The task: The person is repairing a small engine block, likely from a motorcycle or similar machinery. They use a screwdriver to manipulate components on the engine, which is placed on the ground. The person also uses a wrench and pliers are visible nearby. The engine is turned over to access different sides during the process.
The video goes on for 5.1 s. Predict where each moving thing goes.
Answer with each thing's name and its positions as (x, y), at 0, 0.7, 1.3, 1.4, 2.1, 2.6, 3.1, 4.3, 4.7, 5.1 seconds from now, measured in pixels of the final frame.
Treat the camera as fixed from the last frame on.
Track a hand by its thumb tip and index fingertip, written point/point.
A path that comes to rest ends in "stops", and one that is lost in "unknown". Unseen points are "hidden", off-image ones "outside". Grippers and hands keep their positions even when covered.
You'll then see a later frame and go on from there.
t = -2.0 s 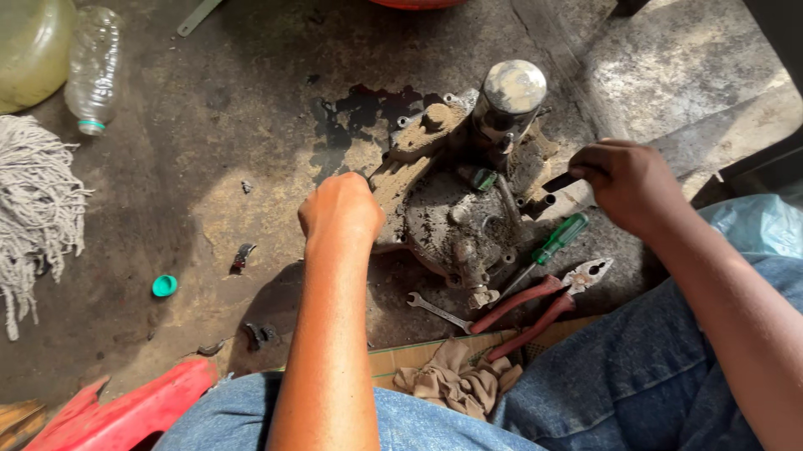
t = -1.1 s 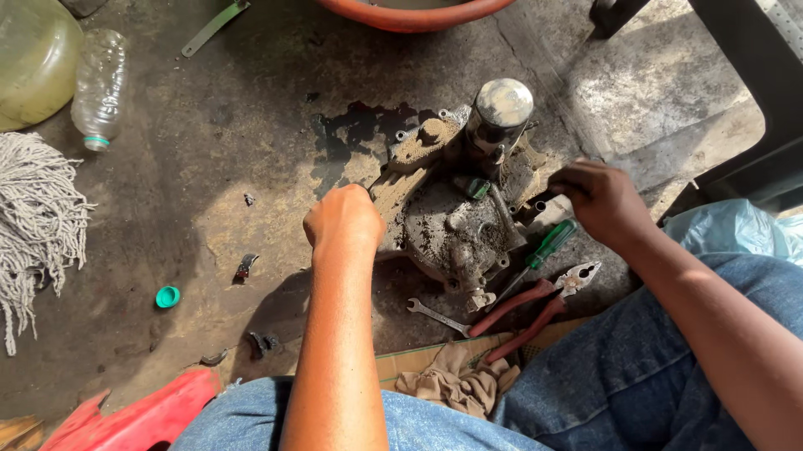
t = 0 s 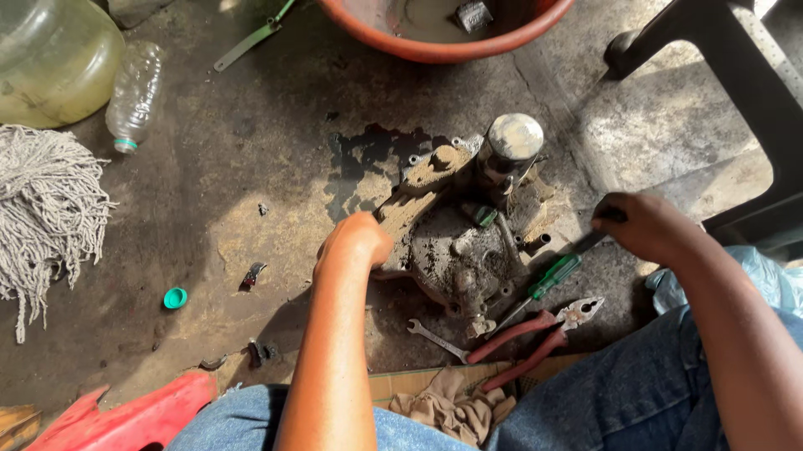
grimy metal engine cover with oil filter: (458, 225) (463, 224) (468, 192) (475, 178) (482, 149) (474, 163) (489, 159) (490, 159) (495, 159) (498, 139)
left hand: (375, 243)/(366, 236) (381, 210)/(358, 260) (395, 206)/(377, 266) (393, 204)/(388, 246) (293, 141)/(322, 179) (300, 134)/(314, 172) (327, 130)/(337, 176) (338, 141)/(329, 184) (336, 148)/(318, 182) (278, 103)/(316, 191)
right hand: (592, 222)/(597, 219) (540, 146)/(546, 154) (560, 106)/(559, 110) (581, 84)/(580, 96) (563, 123)/(573, 113) (564, 146)/(566, 113) (586, 135)/(588, 100) (582, 145)/(585, 104) (583, 156)/(601, 104) (602, 123)/(598, 99)

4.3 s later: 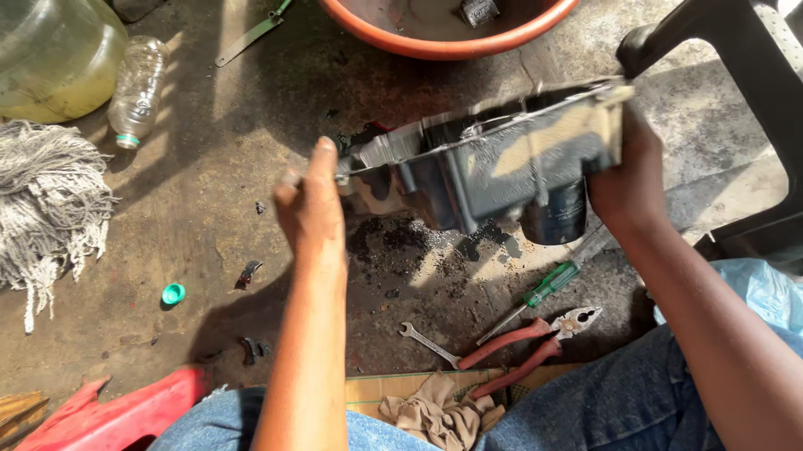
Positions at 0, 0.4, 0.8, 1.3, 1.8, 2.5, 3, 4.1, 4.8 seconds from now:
grimy metal engine cover with oil filter: (487, 160) (493, 160) (494, 140) (476, 178) (476, 168) (452, 153) (458, 166) (450, 217) (452, 219)
short flat metal scraper blade: (590, 247) (590, 247) (590, 247) (590, 247) (590, 247) (590, 247) (590, 247) (590, 247) (610, 254)
left hand: (325, 141)/(317, 185) (324, 147)/(308, 182) (251, 105)/(301, 193) (327, 129)/(344, 203) (345, 130)/(355, 187) (359, 152)/(338, 162) (387, 162)/(358, 170) (392, 164)/(361, 197) (352, 145)/(342, 182)
right hand: (591, 145)/(595, 101) (592, 156)/(613, 100) (613, 121)/(611, 94) (586, 166)/(570, 174) (585, 154)/(575, 153) (569, 142)/(563, 135) (555, 162)/(551, 165) (657, 207)/(665, 205) (612, 254)/(604, 214)

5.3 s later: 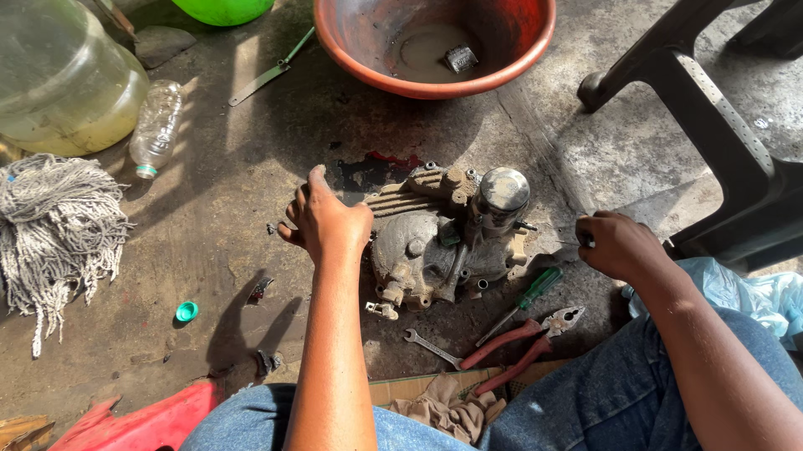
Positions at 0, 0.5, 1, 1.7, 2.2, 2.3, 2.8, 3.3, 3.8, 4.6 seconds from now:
short flat metal scraper blade: (568, 253) (573, 246) (527, 240) (514, 240) (496, 246) (485, 247) (487, 248) (471, 247) (465, 247) (489, 242)
left hand: (357, 212)/(319, 170) (359, 199)/(299, 163) (362, 193)/(305, 167) (367, 195)/(323, 173) (365, 196)/(336, 185) (365, 197)/(339, 190) (367, 195)/(351, 196) (370, 195)/(351, 192) stops
right hand: (583, 253)/(586, 242) (569, 258)/(564, 243) (519, 247)/(530, 239) (511, 252)/(525, 240) (502, 256)/(509, 235) (500, 256)/(507, 233) (517, 236)/(521, 227) (516, 244)/(504, 233) (501, 241)/(499, 229) (521, 248)/(517, 235)

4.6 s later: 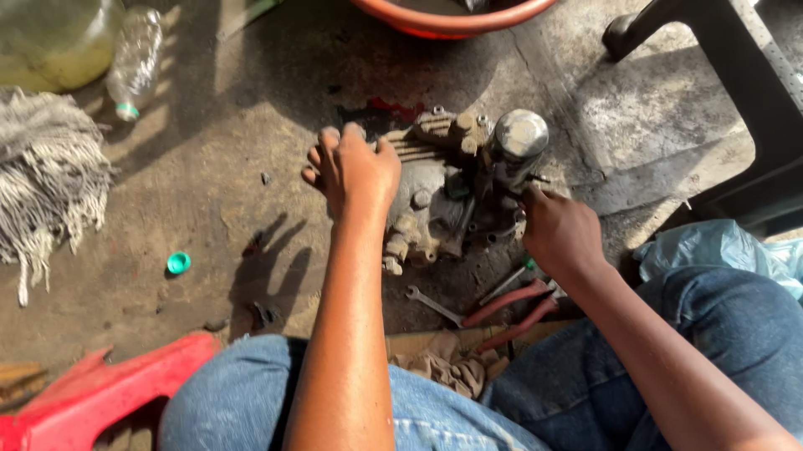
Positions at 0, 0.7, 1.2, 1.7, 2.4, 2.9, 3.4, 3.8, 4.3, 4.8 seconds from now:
short flat metal scraper blade: (514, 192) (526, 180) (548, 191) (536, 175) (530, 184) (533, 183) (525, 188) stops
left hand: (383, 146)/(360, 140) (384, 141)/(360, 128) (381, 143)/(353, 117) (386, 148)/(362, 139) (384, 144)/(366, 140) (380, 139)/(364, 134) stops
right hand: (535, 208)/(531, 195) (542, 191)/(531, 182) (553, 191)/(547, 188) (549, 178)/(540, 173) (543, 179)/(533, 176) (547, 184)/(536, 184) (541, 191)/(532, 191) stops

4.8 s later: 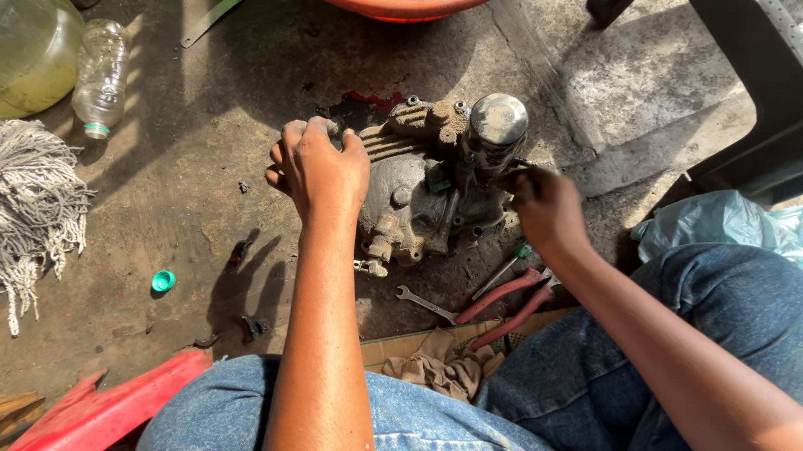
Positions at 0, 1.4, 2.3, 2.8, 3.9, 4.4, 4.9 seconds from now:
short flat metal scraper blade: (507, 180) (508, 178) (500, 175) (501, 173) (510, 176) (523, 161) (537, 162)
left hand: (349, 138)/(332, 132) (356, 140)/(342, 138) (358, 139)/(340, 136) (356, 132)/(343, 137) (351, 148)/(333, 135) (350, 147)/(332, 137) (354, 146)/(340, 147)
right hand: (520, 178)/(515, 175) (523, 185)/(511, 179) (505, 183)/(505, 173) (506, 182)/(505, 174) (525, 179)/(510, 173) (541, 169)/(520, 160) (565, 152)/(553, 154)

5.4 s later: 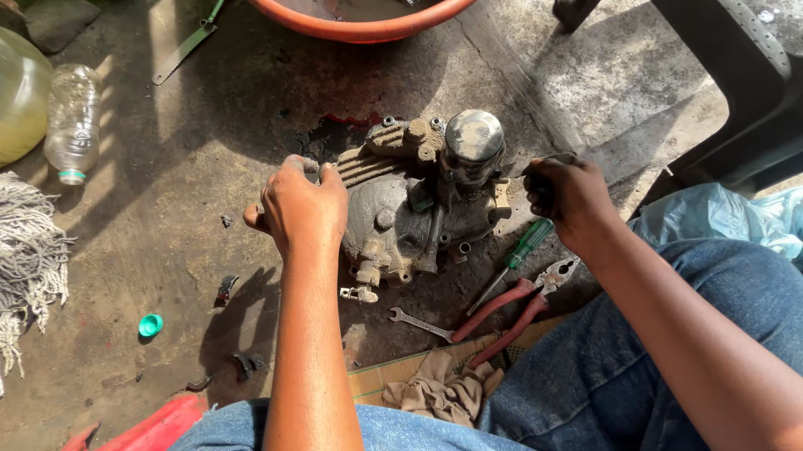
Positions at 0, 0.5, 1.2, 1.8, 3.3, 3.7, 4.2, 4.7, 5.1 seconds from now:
short flat metal scraper blade: (518, 169) (512, 167) (509, 173) (507, 181) (498, 184) (512, 185) (512, 187) (498, 201) (522, 182)
left hand: (331, 167)/(322, 175) (334, 167)/(317, 170) (335, 173)/(325, 182) (332, 173)/(322, 182) (331, 170)/(322, 178) (300, 165)/(289, 169) (304, 168)/(292, 169) (306, 171)/(296, 173) (313, 169)/(298, 168)
right hand: (544, 162)/(537, 167) (532, 159)/(531, 170) (532, 166)/(527, 173) (533, 169)/(522, 176) (513, 179)/(510, 191) (528, 178)/(524, 188) (534, 183)/(530, 184) (517, 193)/(508, 200) (545, 175)/(539, 182)

